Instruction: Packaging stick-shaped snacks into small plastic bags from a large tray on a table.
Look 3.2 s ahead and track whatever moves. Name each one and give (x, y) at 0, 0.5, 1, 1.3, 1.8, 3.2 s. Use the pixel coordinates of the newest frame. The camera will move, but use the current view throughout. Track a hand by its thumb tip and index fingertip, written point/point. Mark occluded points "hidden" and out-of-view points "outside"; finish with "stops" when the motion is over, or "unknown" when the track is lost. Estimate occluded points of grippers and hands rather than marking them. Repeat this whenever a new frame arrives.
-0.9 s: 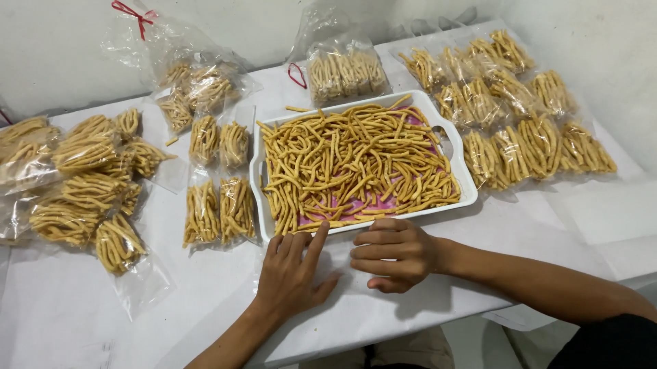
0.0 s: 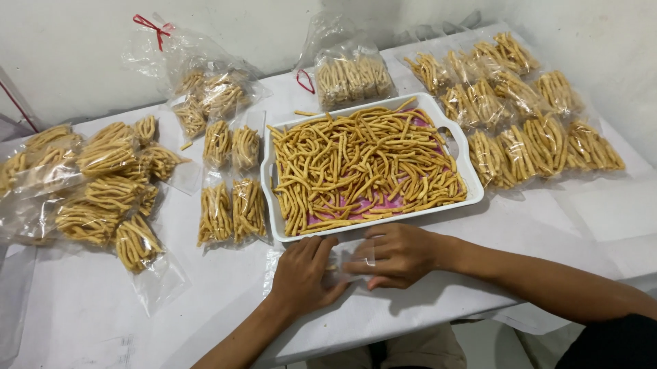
few yellow snack sticks: hidden hidden (412, 153) (408, 151) (401, 148) (382, 176)
left hand: (353, 275)/(338, 243) (356, 270)/(333, 243) (351, 269)/(331, 242) (352, 269)/(333, 242) (354, 267)/(334, 240) (332, 252)/(310, 217)
right hand: (368, 282)/(345, 266) (401, 163)/(409, 140) (398, 158)/(401, 145) (368, 183)/(360, 147) (393, 151)/(391, 141) (389, 178)/(378, 170)

